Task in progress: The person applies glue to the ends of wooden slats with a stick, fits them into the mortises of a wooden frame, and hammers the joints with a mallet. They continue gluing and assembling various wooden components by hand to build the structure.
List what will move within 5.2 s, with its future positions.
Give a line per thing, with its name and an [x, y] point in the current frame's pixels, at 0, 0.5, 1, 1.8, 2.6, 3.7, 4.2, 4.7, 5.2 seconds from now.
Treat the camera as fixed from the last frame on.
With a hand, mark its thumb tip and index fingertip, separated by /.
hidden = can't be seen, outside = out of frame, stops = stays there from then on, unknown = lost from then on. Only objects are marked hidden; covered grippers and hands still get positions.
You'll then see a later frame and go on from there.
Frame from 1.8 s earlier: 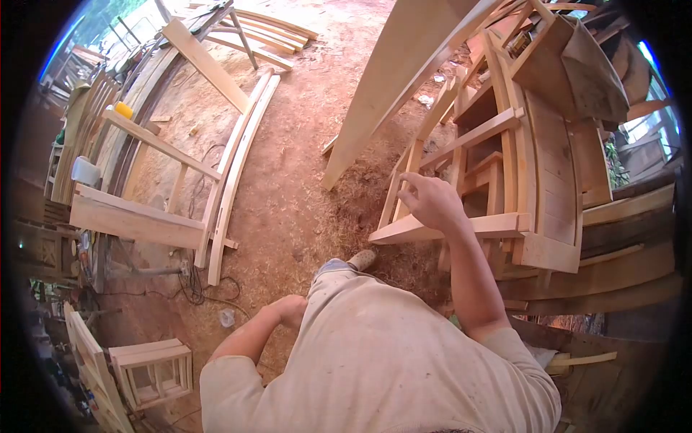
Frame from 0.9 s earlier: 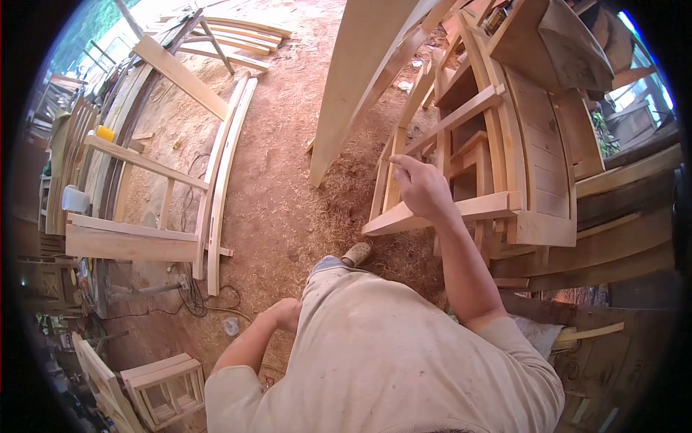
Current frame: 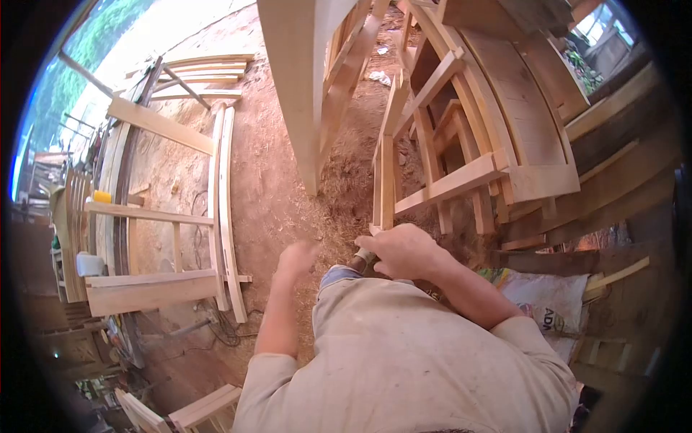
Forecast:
tenoned wooden post with short cross slat: [391, 108] [408, 149] [420, 185] [419, 268] [384, 290] [390, 252] [404, 265] [392, 251] [393, 250]
mortised wooden board with cross slat: [386, 186] [403, 269] [443, 297] [459, 299] [446, 279] [401, 273] [414, 274] [404, 257] [398, 245]
left hand: [318, 249]/[310, 249] [416, 123]/[436, 135] [443, 161]/[459, 169] [462, 283]/[461, 286] [376, 254]/[377, 260] [424, 279]/[420, 282] [397, 245]/[394, 249] [383, 235]/[379, 238] [373, 227]/[368, 227]
right hand: [379, 260]/[370, 241] [389, 311]/[383, 295] [480, 287]/[476, 278] [494, 327]/[495, 328] [511, 308]/[511, 310] [432, 317]/[435, 300] [440, 336]/[442, 322] [439, 321]/[438, 306] [425, 299]/[428, 289]

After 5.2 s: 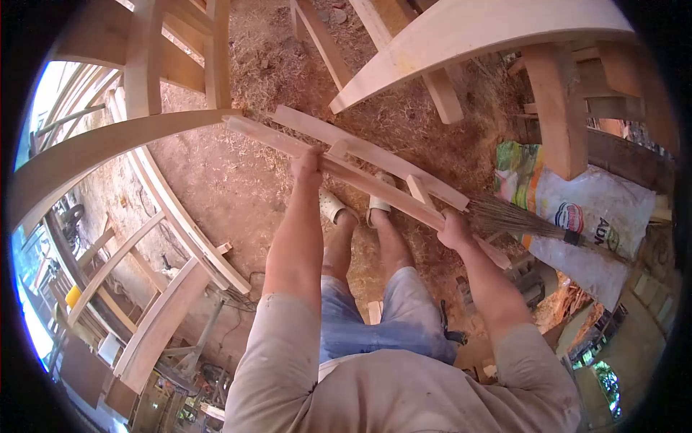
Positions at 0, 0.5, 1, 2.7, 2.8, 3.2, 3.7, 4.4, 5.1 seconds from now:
tenoned wooden post with short cross slat: [362, 182] [339, 210] [313, 268] outside outside outside outside outside [377, 421]
mortised wooden board with cross slat: [373, 155] [369, 153] [364, 151] [249, 348] [259, 317] [283, 390] outside outside outside
left hand: [320, 143]/[314, 143] [295, 174]/[287, 171] [262, 245]/[263, 239] outside outside outside outside outside [382, 426]/[388, 425]
right hand: [440, 228]/[440, 209] [442, 255]/[447, 239] [434, 212]/[439, 216] [217, 402]/[223, 397] [216, 360]/[230, 358] [263, 415]/[275, 411] outside outside outside

